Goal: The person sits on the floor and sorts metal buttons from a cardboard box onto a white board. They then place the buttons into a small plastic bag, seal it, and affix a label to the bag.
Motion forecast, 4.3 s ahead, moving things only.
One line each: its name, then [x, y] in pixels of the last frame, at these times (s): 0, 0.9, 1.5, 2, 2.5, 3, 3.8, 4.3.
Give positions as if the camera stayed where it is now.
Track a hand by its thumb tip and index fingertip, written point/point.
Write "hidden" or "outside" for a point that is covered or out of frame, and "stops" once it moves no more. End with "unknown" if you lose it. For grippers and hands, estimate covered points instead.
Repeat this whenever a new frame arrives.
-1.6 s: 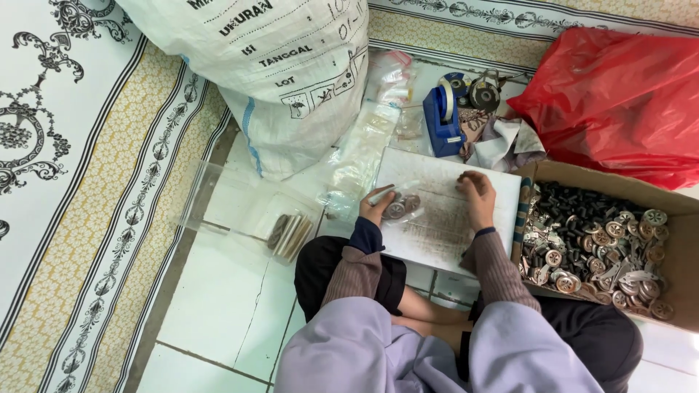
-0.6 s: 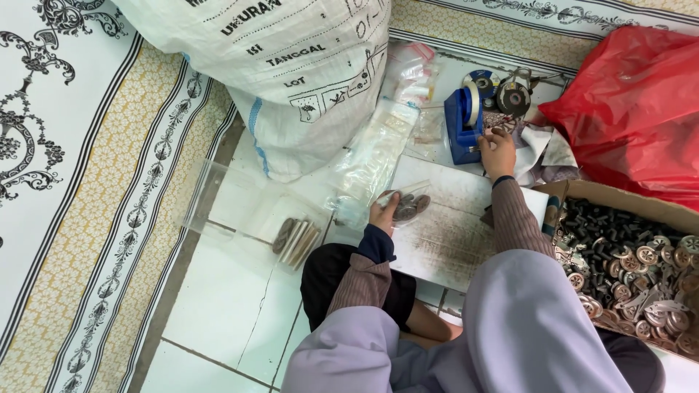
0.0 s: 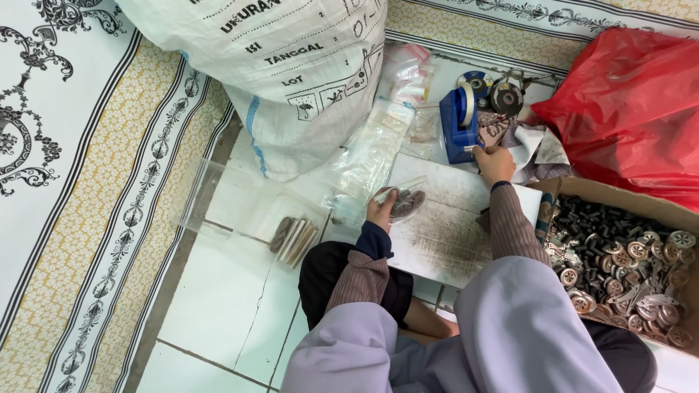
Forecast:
small clear bag of metal buttons with white label: [404, 202] [404, 205] [409, 211] [421, 258] [427, 268] [433, 270] [441, 277] [445, 284]
left hand: [397, 189]/[398, 190] [397, 192]/[398, 194] [403, 204]/[405, 202] [413, 246]/[416, 243] [422, 254]/[425, 251] [425, 259]/[426, 255] [454, 286]/[438, 261] [434, 268]/[438, 266]
right hand: [474, 148]/[478, 156] [493, 157]/[493, 157] [444, 217]/[443, 210] [428, 259]/[425, 244] [436, 279]/[447, 245] [441, 282]/[462, 243] [441, 282]/[466, 247] [437, 295]/[496, 243]

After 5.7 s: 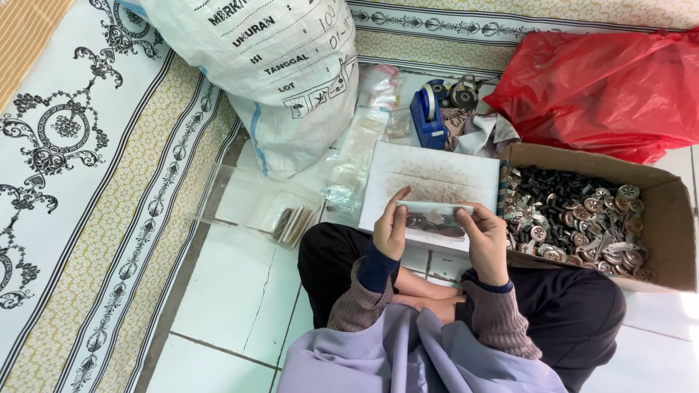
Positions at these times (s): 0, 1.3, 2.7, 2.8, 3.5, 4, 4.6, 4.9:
small clear bag of metal buttons with white label: [434, 219] [292, 216] [294, 220] [293, 222] [293, 221] [276, 222] stops
left hand: [399, 208]/[406, 190] [284, 218]/[283, 218] [292, 235]/[294, 230] [293, 237]/[292, 234] [301, 236]/[294, 226] [331, 202]/[324, 189] [442, 168]/[439, 156] [433, 170]/[431, 161]
right hand: [460, 211]/[452, 205] [309, 196]/[304, 192] [309, 212]/[298, 195] [310, 213]/[296, 196] [307, 211]/[301, 204] [372, 167]/[349, 172] [467, 147]/[470, 141] [459, 154]/[464, 150]

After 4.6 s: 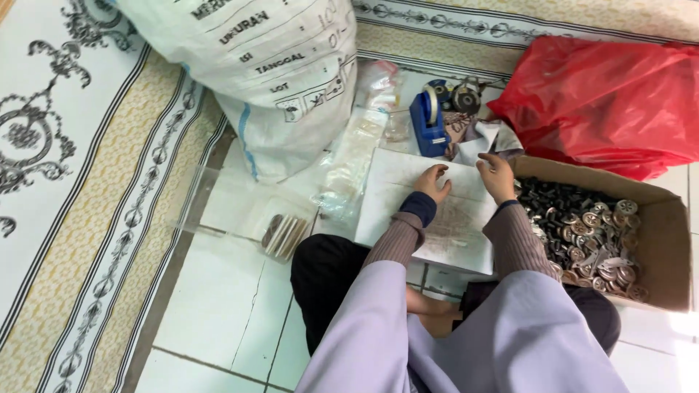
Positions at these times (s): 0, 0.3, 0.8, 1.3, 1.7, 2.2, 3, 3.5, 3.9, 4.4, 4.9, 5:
purple patterned cloth scrap with white back: [478, 142] [476, 147] [453, 175] [438, 218] [437, 220] [435, 216] [432, 220] [434, 235] [450, 247] [435, 245] [444, 273] [446, 275]
left hand: [448, 181]/[445, 168] [440, 184]/[438, 174] [448, 199]/[442, 175] [440, 242]/[437, 239] [433, 229]/[433, 232] [424, 226]/[420, 224] [423, 217]/[418, 224] [420, 229]/[415, 234] [438, 244]/[430, 245] [439, 244]/[430, 232] [443, 249]/[431, 241] [441, 248]/[429, 241]
right hand: [477, 162]/[479, 155] [464, 164]/[469, 159] [455, 199]/[457, 189] [453, 240]/[453, 237] [450, 240]/[449, 245] [469, 233]/[462, 226] [437, 219]/[433, 233] [445, 234]/[446, 243] [475, 248]/[467, 236] [447, 255]/[446, 238] [452, 255]/[456, 262] [452, 255]/[455, 262]

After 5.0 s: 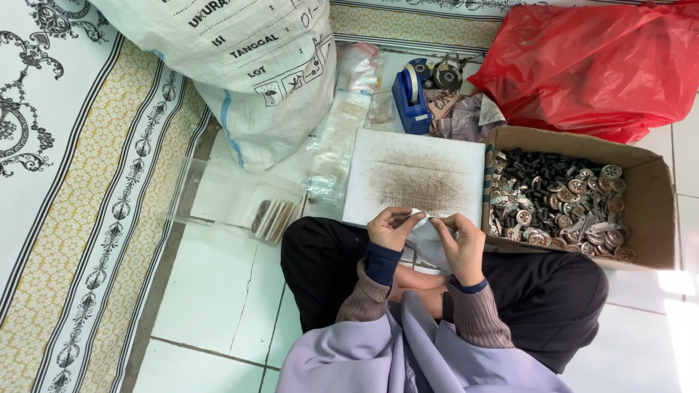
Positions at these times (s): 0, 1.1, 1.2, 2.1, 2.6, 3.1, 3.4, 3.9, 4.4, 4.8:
purple patterned cloth scrap with white back: [427, 236] [436, 249] [434, 249] [431, 247] [430, 247] [428, 238] [429, 231] [431, 239] [428, 220] [420, 222]
left hand: [424, 214]/[412, 209] [434, 221]/[426, 222] [427, 217]/[418, 222] [418, 218]/[409, 232] [420, 234]/[420, 227] [420, 222]/[410, 223] [421, 223]/[418, 224] [416, 220]/[418, 218] [405, 218]/[410, 224] [395, 219]/[391, 224]
right hand: [433, 219]/[437, 225] [450, 222]/[462, 206] [446, 226]/[455, 208] [445, 228]/[458, 211] [464, 237]/[470, 214] [440, 231]/[447, 233] [446, 230]/[452, 216] [445, 234]/[453, 239] [447, 235]/[454, 247] [443, 250]/[465, 233]

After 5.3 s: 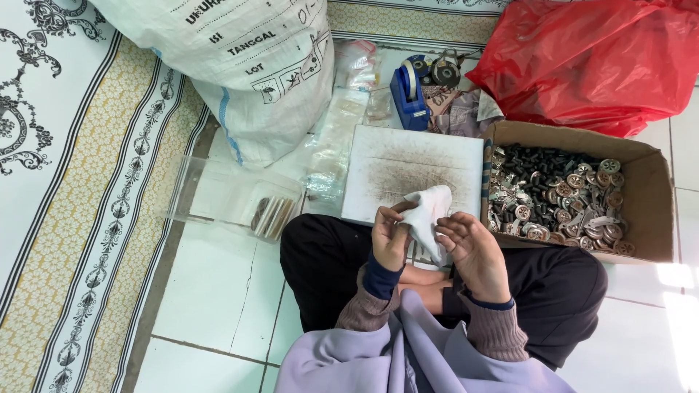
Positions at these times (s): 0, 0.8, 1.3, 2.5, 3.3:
left hand: [405, 220]/[395, 223] [408, 219]/[405, 227] [407, 213]/[408, 220] [427, 211]/[428, 209] [423, 214]/[428, 207]
right hand: [473, 227]/[454, 216] [431, 240]/[443, 222] [445, 239]/[477, 239] [447, 225]/[473, 222] [448, 225]/[441, 218]

